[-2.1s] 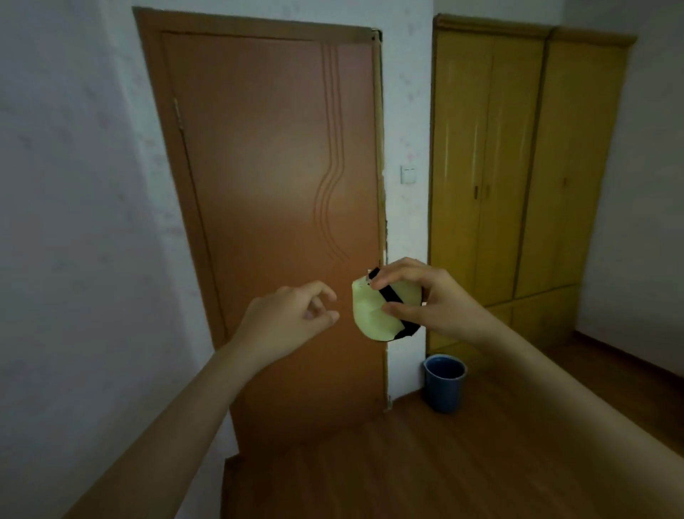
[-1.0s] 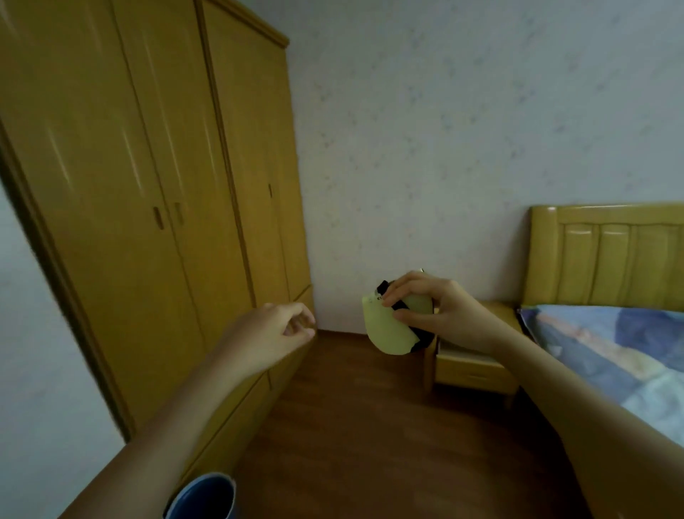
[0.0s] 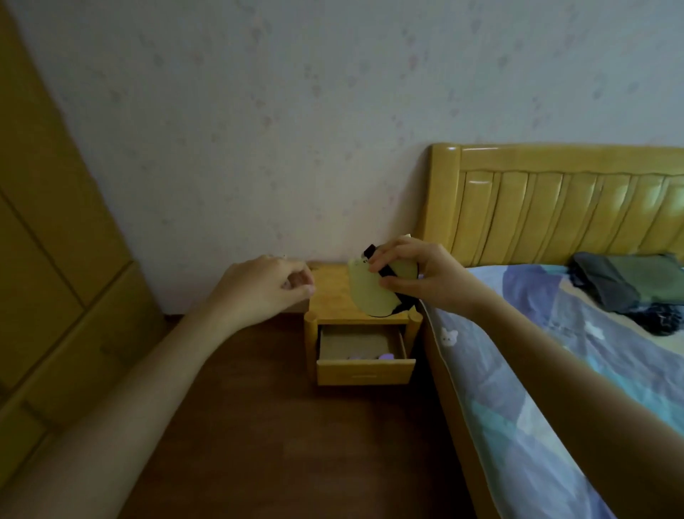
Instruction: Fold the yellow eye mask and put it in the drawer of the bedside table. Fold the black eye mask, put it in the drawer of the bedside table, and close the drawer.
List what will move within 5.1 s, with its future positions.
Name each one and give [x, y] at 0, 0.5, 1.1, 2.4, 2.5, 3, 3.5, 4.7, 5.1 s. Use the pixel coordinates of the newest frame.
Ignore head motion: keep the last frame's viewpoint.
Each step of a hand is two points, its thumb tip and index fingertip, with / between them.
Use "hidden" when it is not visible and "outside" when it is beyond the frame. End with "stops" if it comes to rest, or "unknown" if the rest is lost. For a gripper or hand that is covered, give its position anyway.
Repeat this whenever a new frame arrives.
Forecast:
yellow eye mask: [382, 282] [381, 233] [365, 295] [341, 361] [341, 361] [339, 363] [343, 311] hidden hidden
gray eye mask: [355, 356] [355, 356] hidden [356, 364] [358, 365] [360, 359] [362, 311] hidden hidden
left hand: [318, 286]/[314, 285] [354, 246]/[353, 250] [360, 289]/[359, 293] [331, 356]/[340, 348] [332, 355]/[343, 349] [335, 357]/[334, 354] [349, 283]/[349, 282] [471, 135]/[482, 125] [645, 167]/outside
right hand: [383, 281]/[372, 270] [386, 248]/[380, 241] [366, 297]/[360, 295] [358, 367]/[349, 359] [362, 367]/[351, 358] [359, 363]/[354, 353] [368, 291]/[365, 287] [503, 153]/[511, 135] outside

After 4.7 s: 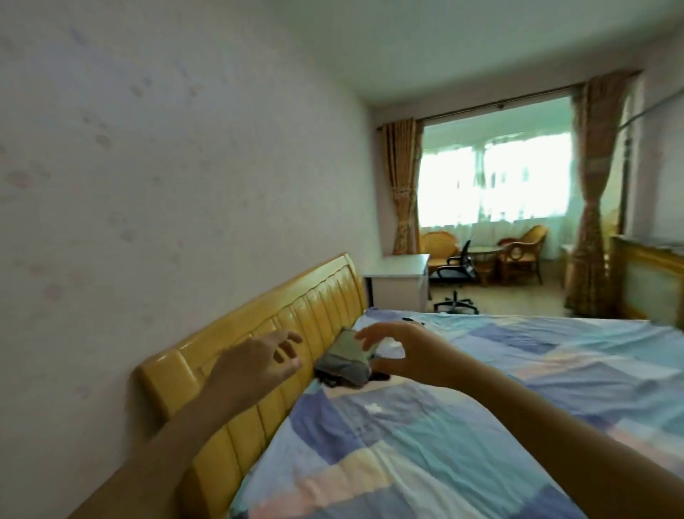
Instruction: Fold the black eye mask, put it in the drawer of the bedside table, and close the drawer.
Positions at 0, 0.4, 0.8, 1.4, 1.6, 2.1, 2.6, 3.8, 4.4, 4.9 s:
left hand: [305, 360]/[304, 342] [588, 348]/[584, 321] unknown
right hand: [369, 363]/[356, 342] outside unknown

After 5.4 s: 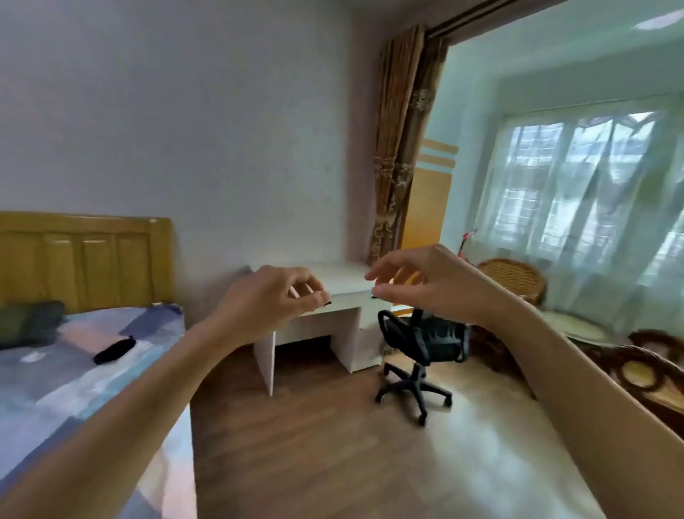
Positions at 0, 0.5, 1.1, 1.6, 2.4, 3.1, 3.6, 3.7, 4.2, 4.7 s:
black and purple eye mask with cartoon print: [114, 350] [114, 350] [114, 350] [114, 350] [114, 350] [111, 347] [91, 342] [91, 340] [93, 342] [82, 349]
left hand: [329, 296]/[324, 297] [328, 246]/[318, 251] [255, 230]/[245, 233] [221, 246]/[213, 248] [124, 317]/[114, 319] [96, 350]/[94, 353] [80, 350]/[81, 342] [82, 347]/[84, 339] [85, 344]/[80, 351] [75, 361]/[75, 364]
right hand: [370, 288]/[364, 281] [358, 257]/[351, 252] [287, 232]/[280, 227] [242, 237]/[234, 235] [136, 301]/[124, 303] [111, 339]/[96, 339] [93, 338]/[87, 338] [92, 339]/[84, 339] [96, 336]/[93, 337] [101, 330]/[109, 328]

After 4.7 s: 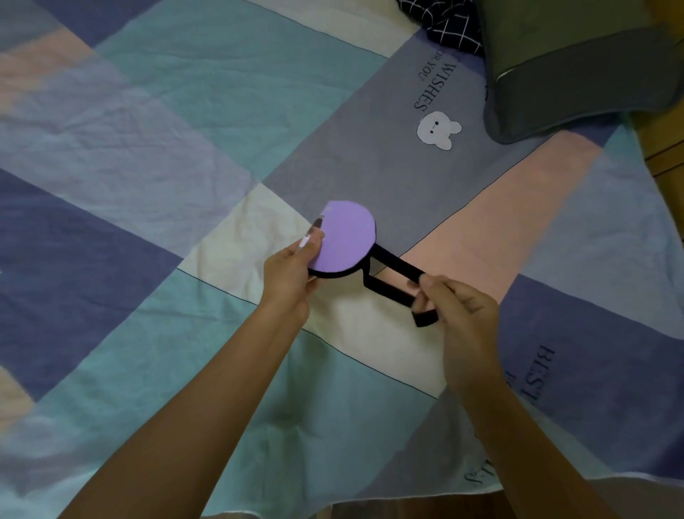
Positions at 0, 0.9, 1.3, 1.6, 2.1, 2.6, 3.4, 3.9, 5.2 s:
black and purple eye mask with cartoon print: [342, 240] [321, 239] [329, 255] [331, 290] [332, 282] [314, 294] [308, 262] [339, 270] hidden
left hand: [322, 233]/[322, 236] [303, 231]/[293, 223] [313, 242]/[310, 228] [334, 274]/[337, 261] [319, 256]/[326, 242] [333, 264]/[333, 251] [306, 215]/[303, 223] [331, 240]/[328, 232] unknown
right hand: [419, 277]/[418, 306] [442, 259]/[428, 243] [361, 290]/[392, 235] [346, 304]/[369, 241] [337, 287]/[346, 266] [321, 305]/[325, 292] [341, 275]/[327, 282] [354, 274]/[378, 256] unknown

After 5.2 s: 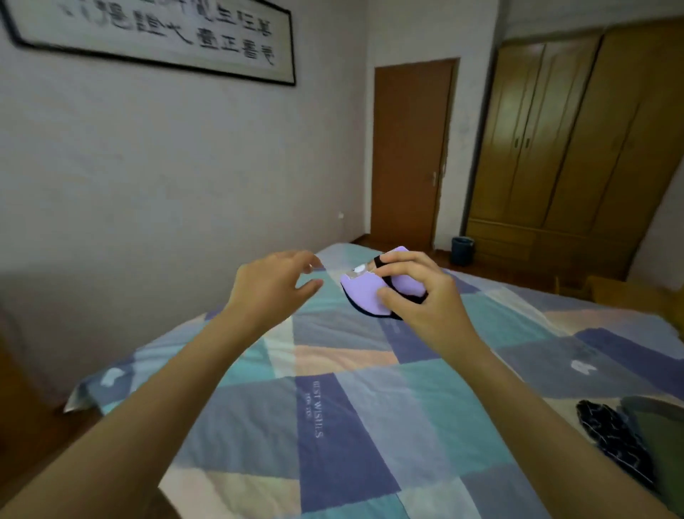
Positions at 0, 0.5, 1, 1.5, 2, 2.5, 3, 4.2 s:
black and purple eye mask with cartoon print: [383, 286] outside outside outside outside outside [84, 156] [262, 143]
left hand: [322, 277]/[321, 262] outside outside outside outside outside [73, 152]/[77, 151] [251, 144]/[253, 143]
right hand: [381, 291]/[377, 275] outside outside outside outside outside [85, 156]/[81, 153] [262, 143]/[261, 141]

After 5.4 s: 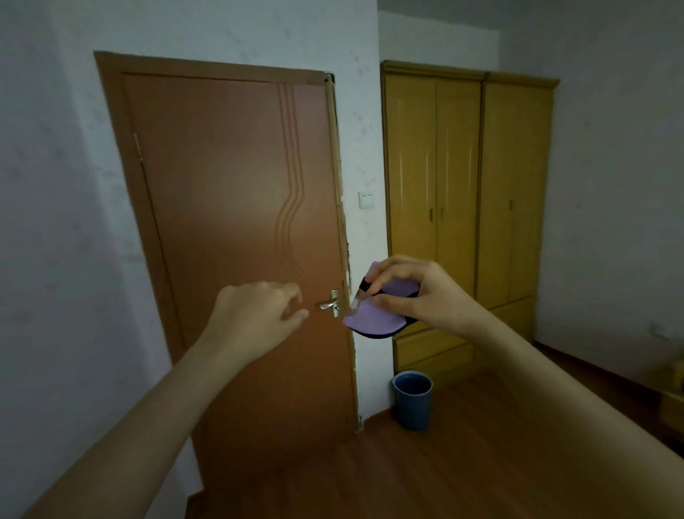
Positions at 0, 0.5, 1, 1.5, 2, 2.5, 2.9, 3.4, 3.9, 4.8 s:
black and purple eye mask with cartoon print: [382, 303] [499, 274] [599, 255] [666, 258] outside outside outside outside outside outside
left hand: [313, 304]/[302, 295] [445, 265]/[441, 262] [560, 246]/[556, 246] [650, 255]/[652, 252] outside outside outside outside outside outside
right hand: [375, 299]/[367, 293] [494, 267]/[490, 265] [597, 251]/[593, 249] [668, 257]/[663, 253] outside outside outside outside outside outside

